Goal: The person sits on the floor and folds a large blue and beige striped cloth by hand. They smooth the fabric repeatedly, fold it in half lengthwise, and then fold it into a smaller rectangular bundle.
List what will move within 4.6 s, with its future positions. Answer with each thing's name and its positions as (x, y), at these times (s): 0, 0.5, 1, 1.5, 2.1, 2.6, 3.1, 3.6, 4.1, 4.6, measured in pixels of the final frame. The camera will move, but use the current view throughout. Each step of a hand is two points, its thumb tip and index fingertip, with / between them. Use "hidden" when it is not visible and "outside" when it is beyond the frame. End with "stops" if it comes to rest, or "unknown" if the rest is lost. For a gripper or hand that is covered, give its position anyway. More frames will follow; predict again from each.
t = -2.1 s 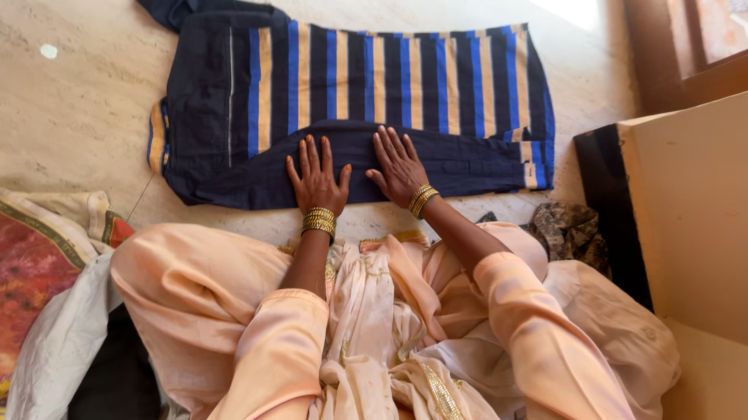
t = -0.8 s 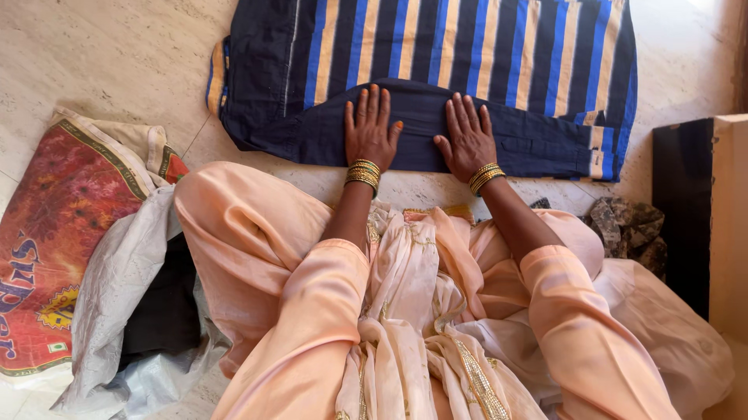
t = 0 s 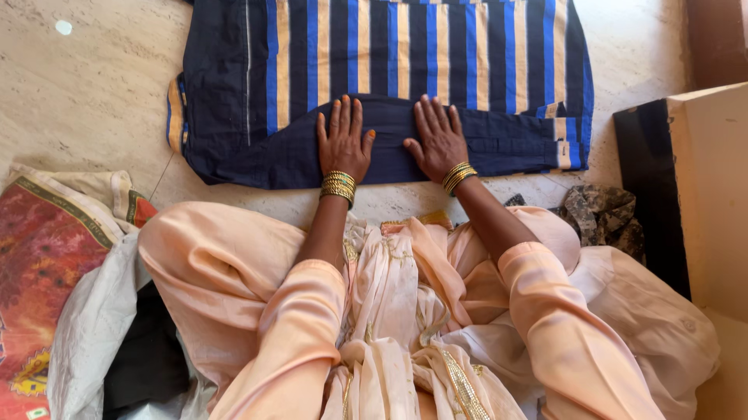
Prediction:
navy shirt with blue and beige stripes: (386, 87) (386, 87) (386, 87) (386, 87) (400, 83) (407, 124) (407, 155) (410, 164) (401, 153) (399, 150)
left hand: (372, 129)/(355, 99) (355, 131)/(336, 101) (369, 136)/(342, 104) (320, 80)/(282, 58) (310, 8)/(312, 2) (308, 79)/(304, 78) (305, 142)/(305, 138) (356, 148)/(335, 125) (406, 157)/(390, 119) (406, 154)/(389, 116)
right hand: (404, 140)/(419, 102) (418, 140)/(434, 105) (411, 129)/(427, 92) (479, 68)/(513, 41) (498, 46)/(528, 12) (539, 40)/(536, 37) (558, 128)/(550, 116) (541, 137)/(551, 105) (440, 131)/(449, 102) (473, 114)/(472, 96)

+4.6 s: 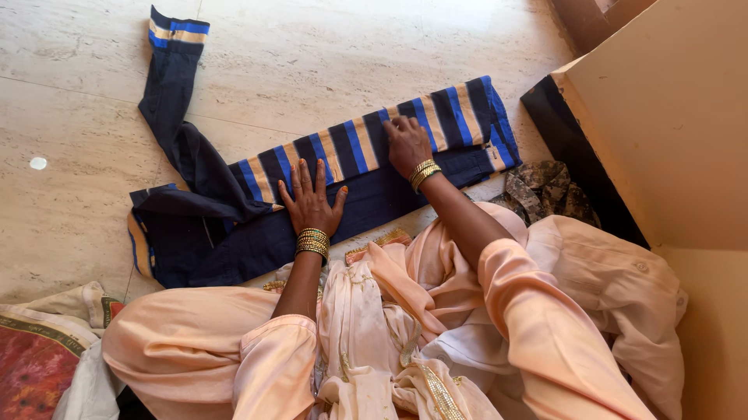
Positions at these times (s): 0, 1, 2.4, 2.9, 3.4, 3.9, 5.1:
left hand: (344, 187)/(318, 159) (341, 184)/(315, 156) (337, 183)/(311, 155) (337, 184)/(312, 155) (339, 183)/(313, 154) (338, 182)/(312, 154) (315, 149)/(284, 133)
right hand: (394, 135)/(387, 120) (465, 107)/(463, 83) (366, 143)/(368, 110) (426, 106)/(444, 76) (345, 148)/(350, 113) (374, 132)/(382, 98) (375, 129)/(379, 101)

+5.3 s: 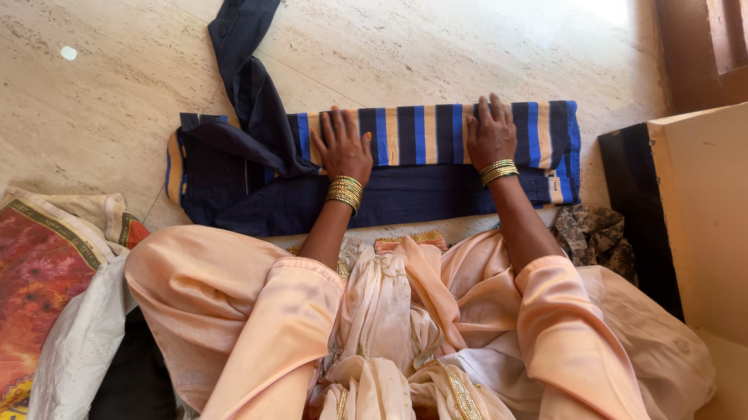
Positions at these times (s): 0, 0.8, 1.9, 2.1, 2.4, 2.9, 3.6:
left hand: (373, 132)/(351, 108) (403, 124)/(398, 110) (417, 139)/(412, 110) (417, 139)/(413, 110) (417, 139)/(414, 110) (418, 137)/(415, 108) (423, 135)/(417, 107)
right hand: (465, 117)/(476, 96) (445, 125)/(442, 103) (429, 111)/(431, 112) (447, 106)/(450, 109) (474, 104)/(477, 109) (508, 100)/(510, 102) (454, 115)/(458, 100)

